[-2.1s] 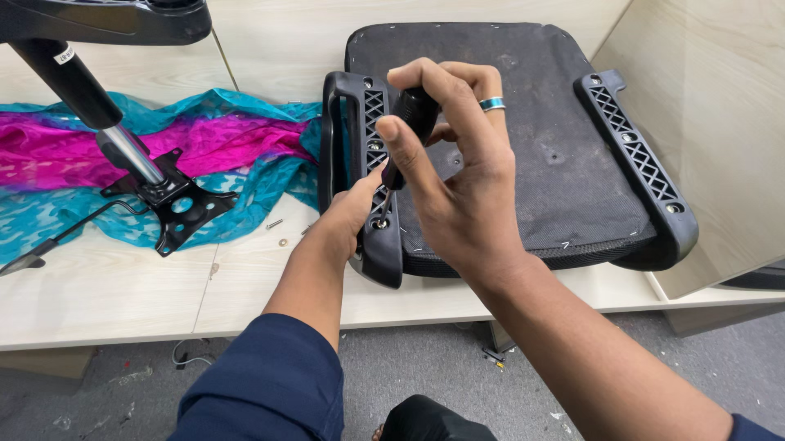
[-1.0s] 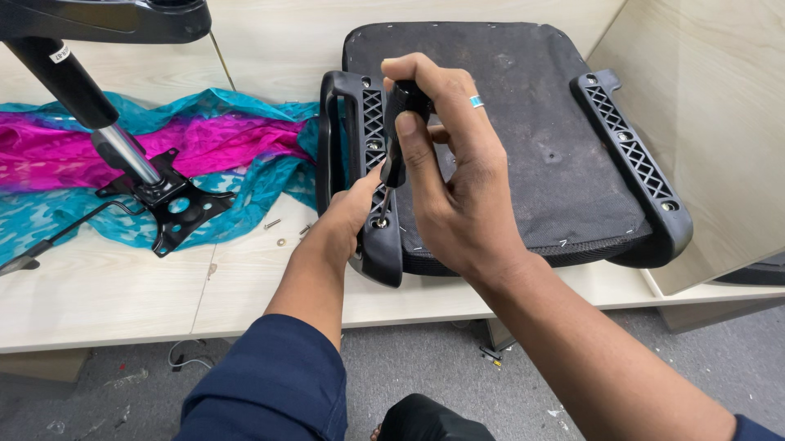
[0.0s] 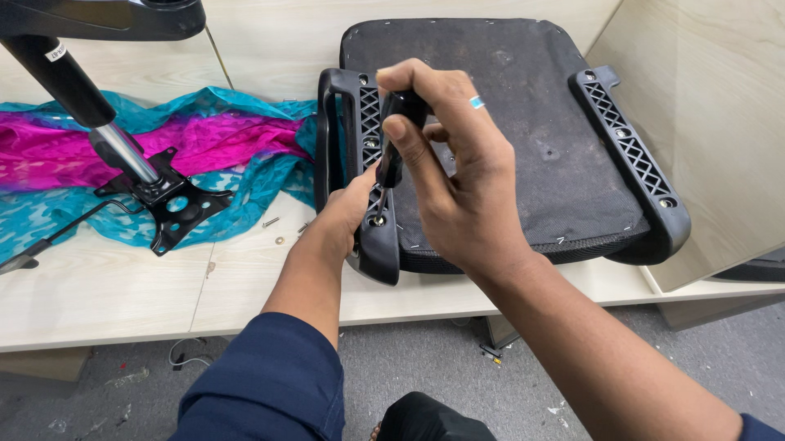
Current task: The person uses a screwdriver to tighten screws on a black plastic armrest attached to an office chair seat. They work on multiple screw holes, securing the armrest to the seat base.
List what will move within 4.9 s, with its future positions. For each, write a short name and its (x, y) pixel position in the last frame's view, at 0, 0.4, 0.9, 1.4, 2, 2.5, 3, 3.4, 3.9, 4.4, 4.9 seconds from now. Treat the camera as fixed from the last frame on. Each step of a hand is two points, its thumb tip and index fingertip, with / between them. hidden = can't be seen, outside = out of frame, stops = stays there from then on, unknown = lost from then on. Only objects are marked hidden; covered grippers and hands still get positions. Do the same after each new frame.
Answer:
right hand: (386, 127)/(383, 75) (381, 131)/(384, 82) (399, 119)/(380, 77) (406, 110)/(395, 68) (387, 104)/(391, 63) (401, 115)/(406, 68) (391, 119)/(385, 85) (402, 119)/(395, 92) (378, 126)/(392, 89) (376, 128)/(389, 73) (391, 126)/(397, 78)

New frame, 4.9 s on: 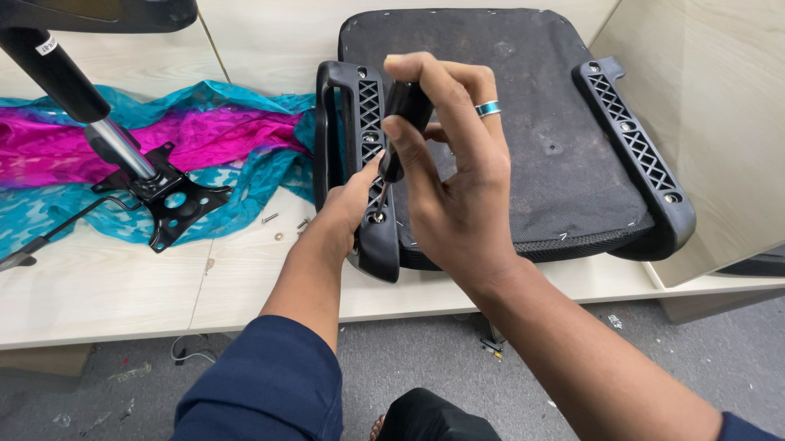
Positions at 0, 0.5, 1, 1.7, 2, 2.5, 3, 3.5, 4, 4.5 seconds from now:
black-handled screwdriver: (397, 137) (403, 131) (408, 129) (382, 131) (395, 134) (399, 125) (402, 128) (412, 129) (408, 130) (405, 127)
right hand: (389, 123)/(395, 73) (400, 118)/(408, 55) (402, 118)/(420, 65) (375, 122)/(379, 65) (382, 121)/(393, 62) (394, 111)/(405, 56) (390, 117)/(410, 57) (398, 124)/(421, 59) (396, 120)/(408, 61) (402, 113)/(411, 56)

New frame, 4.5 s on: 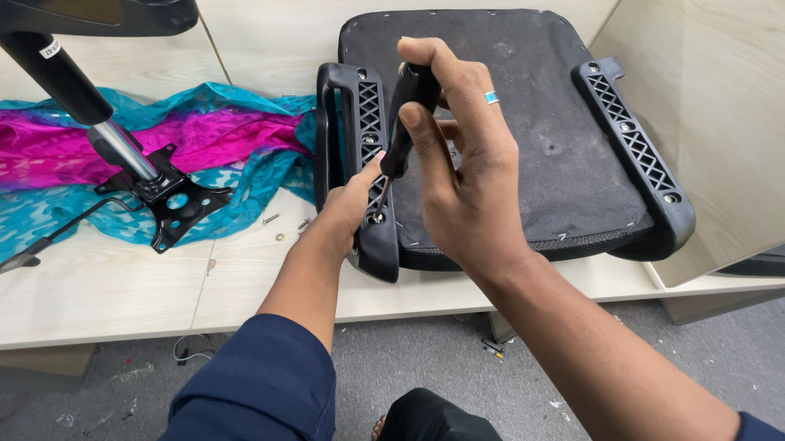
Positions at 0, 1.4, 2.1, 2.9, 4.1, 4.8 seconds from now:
right hand: (399, 114)/(408, 58) (388, 114)/(403, 57) (391, 110)/(397, 59) (401, 115)/(410, 62) (425, 114)/(429, 72) (387, 126)/(396, 75)

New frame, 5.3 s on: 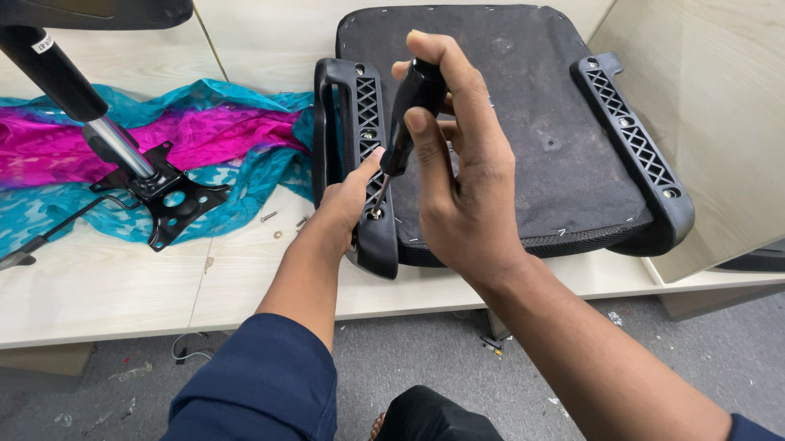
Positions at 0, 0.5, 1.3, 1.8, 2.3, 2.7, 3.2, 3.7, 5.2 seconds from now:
black-handled screwdriver: (405, 125) (404, 126) (388, 132) (395, 135) (405, 127) (412, 124) (410, 123) (410, 124) (405, 136)
right hand: (409, 116)/(422, 55) (409, 120)/(423, 51) (388, 134)/(396, 76) (391, 123)/(399, 70) (404, 109)/(410, 58) (404, 113)/(434, 50) (403, 119)/(424, 56) (399, 108)/(417, 47) (410, 113)/(408, 75)

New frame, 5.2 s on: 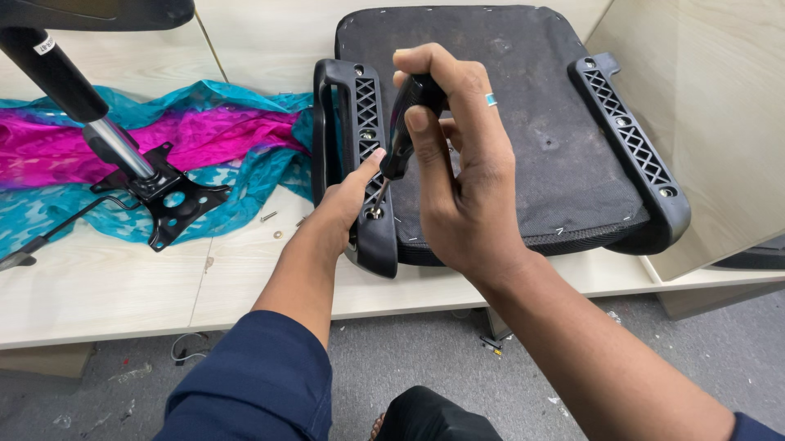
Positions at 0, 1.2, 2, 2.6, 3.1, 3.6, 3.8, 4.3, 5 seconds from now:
black-handled screwdriver: (402, 132) (394, 144) (403, 138) (412, 126) (406, 126) (406, 126) (416, 124) (408, 124) (404, 131)
right hand: (407, 110)/(405, 72) (396, 142)/(399, 97) (397, 122)/(408, 70) (421, 112)/(422, 52) (411, 112)/(417, 63) (417, 110)/(418, 56) (414, 107)/(426, 59) (414, 111)/(416, 61) (388, 124)/(398, 78)

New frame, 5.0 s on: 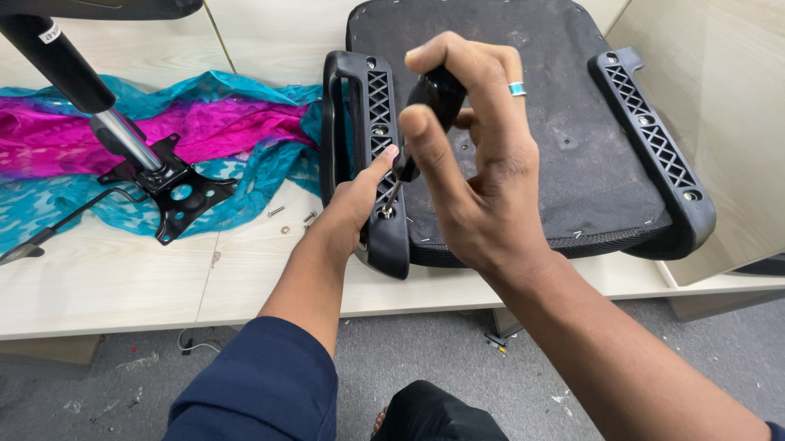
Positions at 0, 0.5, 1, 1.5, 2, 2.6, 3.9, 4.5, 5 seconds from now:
black-handled screwdriver: (420, 130) (421, 127) (429, 123) (420, 125) (425, 125) (429, 121) (419, 114) (425, 113) (414, 136)
left hand: (393, 148)/(393, 184) (393, 147)/(393, 182) (393, 149)/(384, 185) (392, 147)/(384, 185) (391, 149)/(382, 186) (389, 149)/(388, 186) (395, 147)/(376, 190) (390, 150)/(374, 187) (389, 145)/(392, 184)
right hand: (403, 122)/(414, 72) (401, 116)/(417, 68) (425, 96)/(432, 50) (408, 112)/(416, 52) (432, 100)/(432, 62) (439, 106)/(443, 42) (405, 95)/(411, 37) (429, 94)/(432, 25) (394, 144)/(409, 82)

